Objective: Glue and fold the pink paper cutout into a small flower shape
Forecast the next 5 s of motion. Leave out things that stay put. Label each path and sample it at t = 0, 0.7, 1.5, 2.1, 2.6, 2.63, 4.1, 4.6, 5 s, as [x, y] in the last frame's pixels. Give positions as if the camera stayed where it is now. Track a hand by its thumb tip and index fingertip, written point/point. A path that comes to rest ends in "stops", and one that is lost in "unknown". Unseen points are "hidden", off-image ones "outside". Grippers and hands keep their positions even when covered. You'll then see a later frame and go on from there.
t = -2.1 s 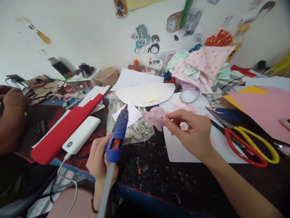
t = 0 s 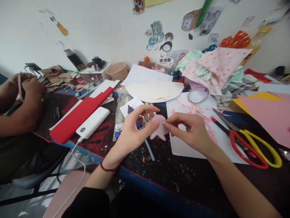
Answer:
pink dotted paper cutout: [159, 127] [159, 130] [159, 131] [159, 131] [160, 133] [160, 134] [165, 129] [166, 138] [167, 139]
left hand: [160, 121]/[159, 112] [163, 120]/[161, 110] [165, 126]/[165, 112] [164, 123]/[164, 112] [159, 122]/[161, 120] [159, 122]/[161, 121] [163, 130]/[163, 129] [159, 130]/[160, 131] [156, 131]/[161, 133]
right hand: [164, 124]/[165, 129] [164, 127]/[165, 132] [164, 129]/[164, 133] [163, 129]/[164, 134] [165, 130]/[166, 134] [165, 131]/[166, 135] [164, 125]/[166, 127] [165, 130]/[167, 133] [164, 131]/[167, 134]

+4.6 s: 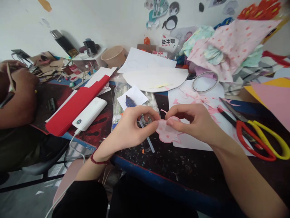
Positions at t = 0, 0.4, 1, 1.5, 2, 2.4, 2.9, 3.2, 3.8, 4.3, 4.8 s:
pink dotted paper cutout: [168, 130] [168, 131] [169, 129] [170, 128] [171, 126] [201, 77] hidden hidden hidden hidden hidden
left hand: [159, 122]/[161, 123] [156, 123]/[162, 125] [158, 124]/[163, 123] [159, 127]/[163, 126] [162, 126]/[164, 125] [202, 71]/[198, 78] unknown
right hand: [166, 121]/[168, 125] [166, 122]/[168, 126] [167, 120]/[169, 124] [169, 119]/[172, 123] [170, 117]/[173, 119] [208, 79]/[206, 78] unknown

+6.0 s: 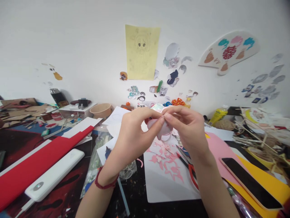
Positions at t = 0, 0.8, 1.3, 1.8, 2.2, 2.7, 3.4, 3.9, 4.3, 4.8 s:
pink dotted paper cutout: [161, 127] [159, 125] [163, 125] [162, 123] [160, 120] [162, 117] [159, 122] [158, 125] [155, 121] [152, 121]
left hand: [163, 119]/[165, 123] [157, 107]/[157, 123] [163, 116]/[159, 122] [161, 114]/[158, 121] [158, 111]/[157, 116] [160, 113]/[159, 117] [162, 116]/[161, 118] [162, 115]/[161, 120] [159, 112]/[158, 117] [159, 111]/[158, 116]
right hand: [164, 116]/[165, 116] [161, 120]/[163, 121] [167, 117]/[169, 119] [166, 119]/[168, 119] [165, 119]/[166, 114] [164, 117]/[166, 117] [161, 122]/[160, 123] [164, 118]/[165, 122] [162, 119]/[162, 120] [163, 122]/[162, 118]

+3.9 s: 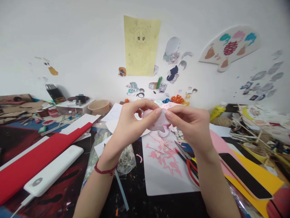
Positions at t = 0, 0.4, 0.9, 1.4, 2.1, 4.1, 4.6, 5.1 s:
pink dotted paper cutout: [158, 120] [155, 116] [152, 116] [154, 114] [163, 114] [143, 131] [137, 145] [136, 146]
left hand: [163, 110]/[161, 115] [160, 106]/[158, 112] [160, 106]/[158, 111] [159, 104]/[159, 108] [161, 106]/[167, 109] unknown
right hand: [165, 113]/[165, 117] [162, 114]/[162, 115] [163, 118]/[162, 114] [162, 121]/[162, 114] [169, 115]/[171, 115] [148, 127]/[151, 128] [140, 144]/[143, 143] [141, 146]/[142, 146]

